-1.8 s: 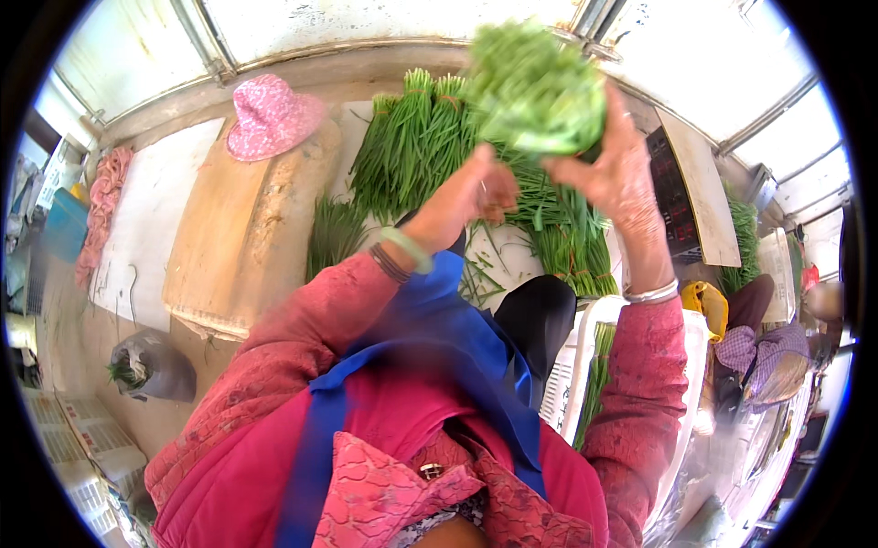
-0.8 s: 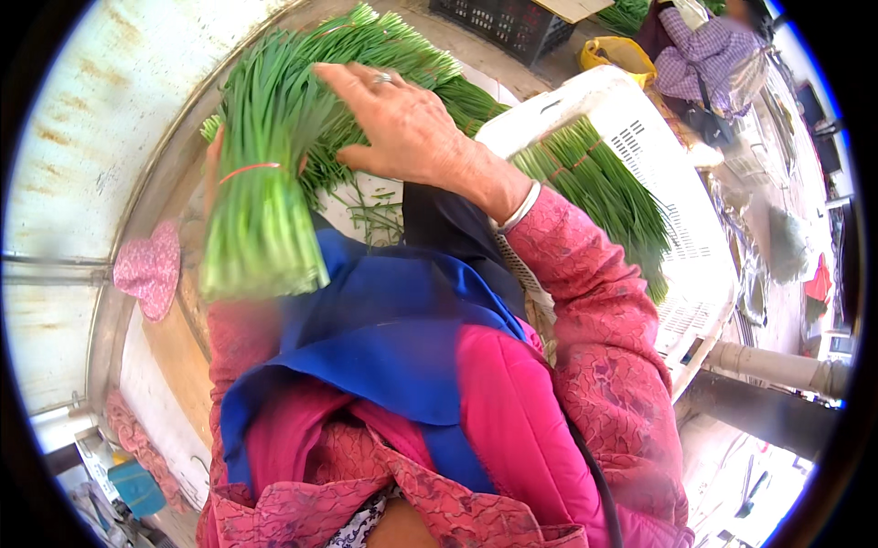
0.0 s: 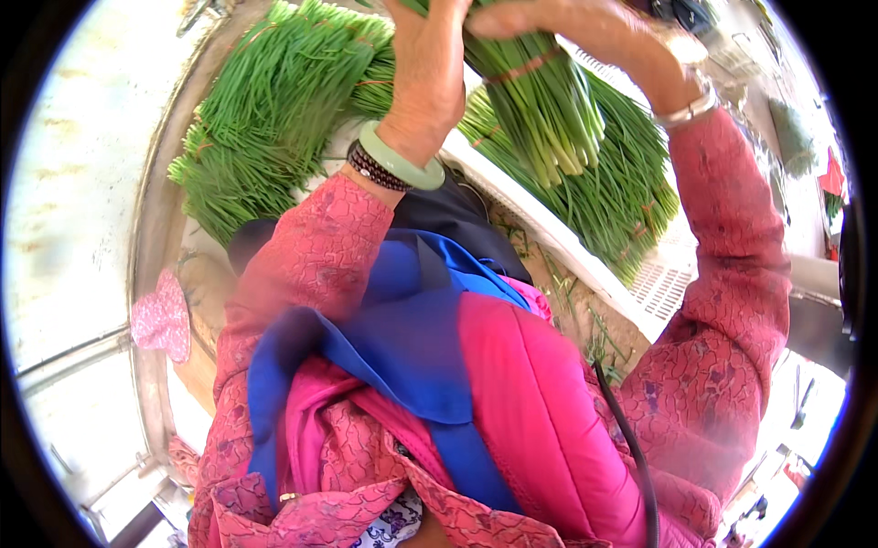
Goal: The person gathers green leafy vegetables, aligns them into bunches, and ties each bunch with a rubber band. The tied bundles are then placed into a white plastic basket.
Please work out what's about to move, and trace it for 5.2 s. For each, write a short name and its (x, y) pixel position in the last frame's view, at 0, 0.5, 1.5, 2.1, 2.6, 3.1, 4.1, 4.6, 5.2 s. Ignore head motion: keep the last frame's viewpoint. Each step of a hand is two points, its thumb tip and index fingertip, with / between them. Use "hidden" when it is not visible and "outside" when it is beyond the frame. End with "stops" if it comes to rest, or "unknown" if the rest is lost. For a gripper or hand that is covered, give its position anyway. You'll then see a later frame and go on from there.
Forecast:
bunch of garlic chives with red tie: (519, 62) (560, 186) (563, 158) stops
bunch of garlic chives with long-tailed red tie: hidden hidden (256, 50) (256, 50) (256, 50) (249, 51) (177, 99) (218, 215) (259, 244)
left hand: outside (476, 49)/(472, 49) (156, 151)/(161, 142) (188, 215)/(177, 204) (180, 218)/(176, 213) (179, 215)/(176, 217) (83, 212)/(100, 176) (132, 326)/(158, 296) (176, 331)/(210, 306)
right hand: (475, 17)/outside (595, 228)/(588, 187) (610, 207)/(619, 205) (281, 31)/(289, 31) (224, 40)/(222, 30) (210, 64)/(200, 68) (59, 190)/(77, 163) (85, 252)/(90, 243) (154, 240)/(159, 232)

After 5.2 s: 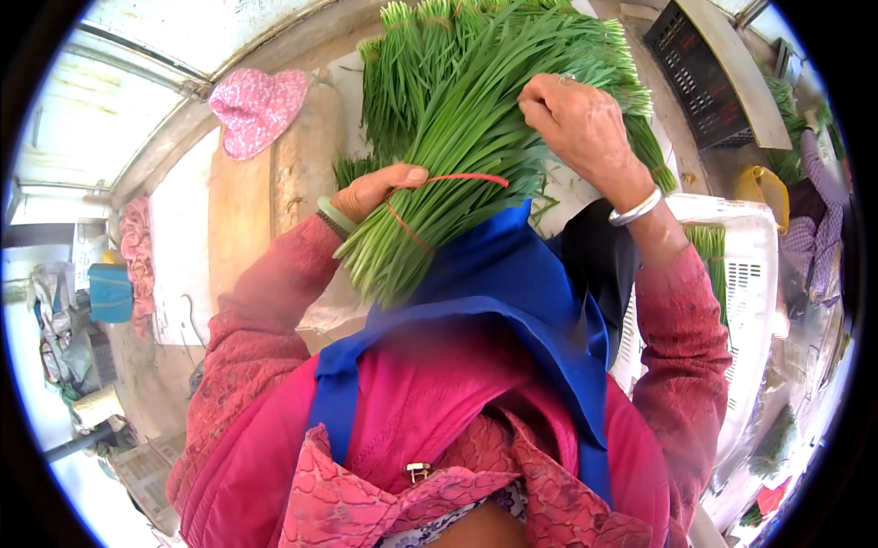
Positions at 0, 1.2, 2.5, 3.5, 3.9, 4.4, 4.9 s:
bunch of garlic chives with long-tailed red tie: (453, 158) (443, 169) (476, 105) (515, 105) (501, 123) (497, 126) (489, 125)
left hand: (416, 168)/(454, 184) (407, 154)/(446, 172) (492, 81)/(502, 91) (496, 61)/(531, 77) (502, 88)/(521, 100) (492, 90)/(510, 107) (481, 102)/(496, 111)
right hand: (540, 95)/(542, 94) (505, 129)/(502, 124) (519, 125)/(476, 138) (531, 210)/(514, 216) (513, 179)/(520, 171) (537, 196)/(541, 194) (549, 197)/(549, 193)

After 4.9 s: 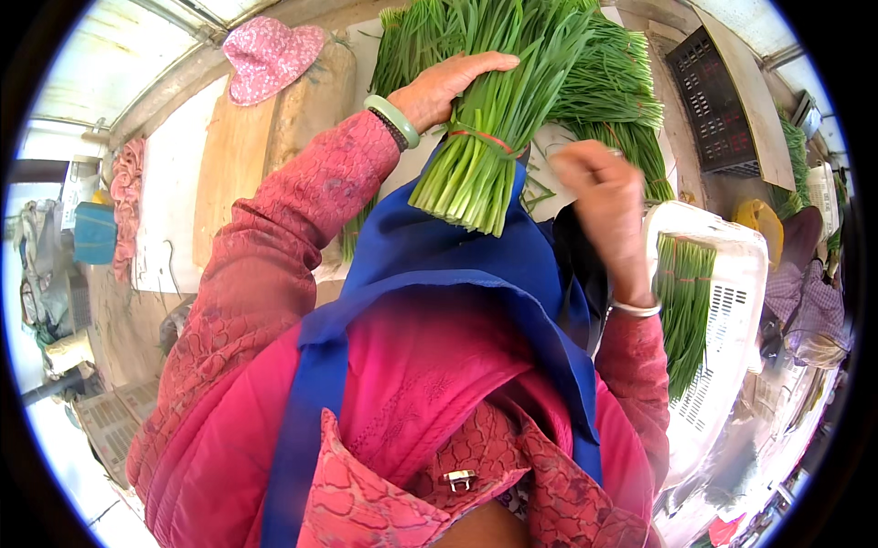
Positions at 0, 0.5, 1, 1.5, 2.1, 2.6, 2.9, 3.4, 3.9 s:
bunch of garlic chives with long-tailed red tie: (501, 103) (491, 99) (477, 87) (465, 77) (453, 57) (451, 29) (487, 67) (505, 105) (502, 117)
left hand: (510, 60)/(522, 75) (503, 55)/(513, 67) (462, 38)/(487, 43) (441, 16)/(477, 18) (440, 20)/(484, 29) outside (489, 16)/(504, 30) (523, 81)/(518, 62) (519, 105)/(507, 65)
right hand: (568, 160)/(568, 157) (527, 141)/(526, 137) (639, 170)/(618, 174) (531, 146)/(528, 149) (553, 169)/(561, 134) (544, 230)/(557, 221) (585, 192)/(589, 172) (566, 116)/(569, 114) (604, 141)/(610, 152)

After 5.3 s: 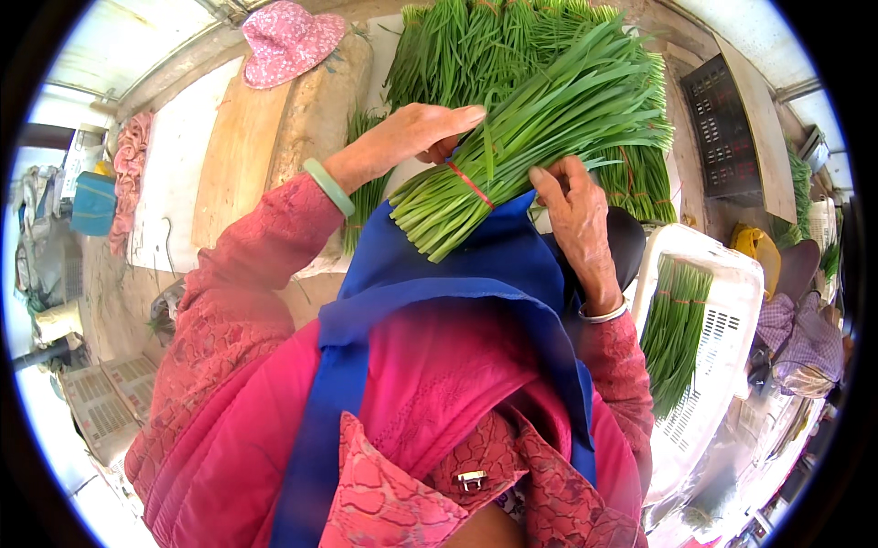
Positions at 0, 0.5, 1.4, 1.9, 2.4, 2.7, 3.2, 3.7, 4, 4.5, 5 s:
bunch of garlic chives with long-tailed red tie: (521, 140) (525, 137) (520, 143) (540, 128) (563, 131) (562, 126) (562, 131) (566, 131) (567, 141) (550, 138) (575, 119)
left hand: (478, 120)/(462, 151) (470, 26)/(460, 45) (470, 143)/(480, 137) (533, 128)/(504, 71) (568, 167)/(528, 79) (568, 158)/(516, 70) (546, 122)/(522, 83) (541, 119)/(535, 78) (548, 117)/(542, 80) (536, 115)/(535, 85) (521, 79)/(540, 74)
right hand: (535, 172)/(549, 178) (530, 172)/(543, 178) (529, 173)/(543, 179) (541, 173)/(556, 181) (657, 120)/(650, 109) (682, 135)/(681, 128) (550, 189)/(577, 155) (547, 200)/(584, 167) (542, 219)/(581, 192) (574, 203)/(576, 161) (525, 145)/(508, 97)

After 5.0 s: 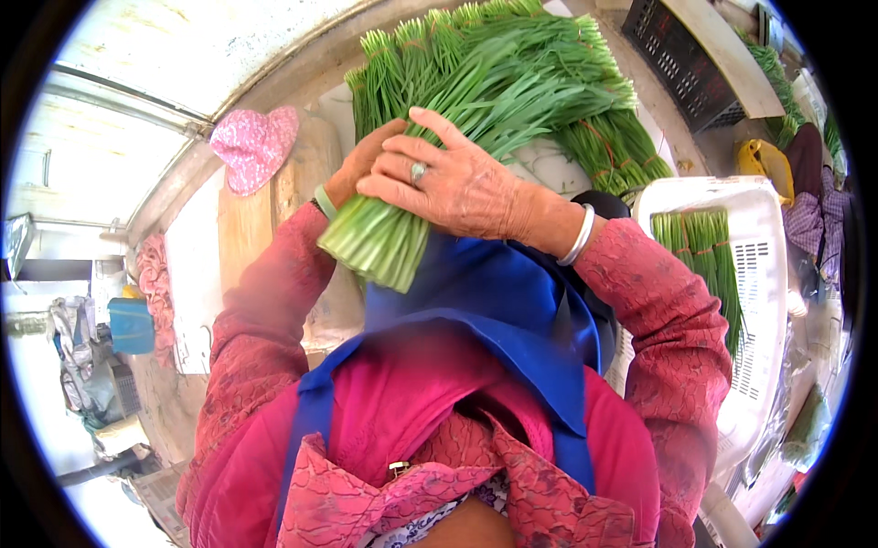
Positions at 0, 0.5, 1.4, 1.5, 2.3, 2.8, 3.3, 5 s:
bunch of garlic chives with long-tailed red tie: (450, 151) (485, 84) (396, 49) (411, 47) (448, 37) (449, 48) (376, 43) outside
left hand: (394, 139)/(415, 123) (399, 7)/outside (268, 16)/(284, 5) (287, 8)/outside outside outside (220, 26)/(246, 11) outside
right hand: (409, 199)/(363, 176) outside (559, 101)/(559, 84) (491, 69)/(498, 48) (486, 62)/(463, 51) (497, 58)/(505, 60) (525, 231)/(528, 224) (503, 218)/(494, 196)

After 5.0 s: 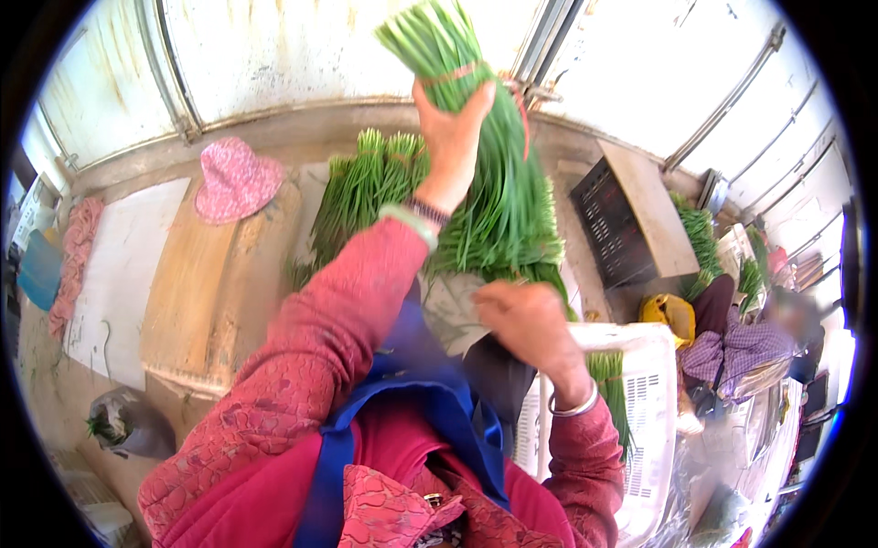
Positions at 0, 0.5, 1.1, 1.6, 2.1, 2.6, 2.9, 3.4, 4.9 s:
bunch of garlic chives with long-tailed red tie: (483, 137) (563, 195) (529, 257) (527, 260) (637, 359) (632, 444) (626, 444) (624, 419) hidden
left hand: (492, 89)/(439, 69) (553, 230)/(521, 143) (525, 290)/(525, 220) (537, 278)/(575, 249) (639, 362)/(669, 356) (602, 412)/(628, 408) (604, 415)/(628, 408) (589, 398)/(610, 383) (389, 207)/(394, 199)
right hand: (491, 308)/(487, 295) (569, 173)/(631, 137) (552, 268)/(591, 190) (630, 262)/(611, 255) (641, 377)/(659, 349) (577, 491)/(593, 473) (568, 508)/(580, 488) (569, 502)/(589, 477) (489, 148)/(482, 133)

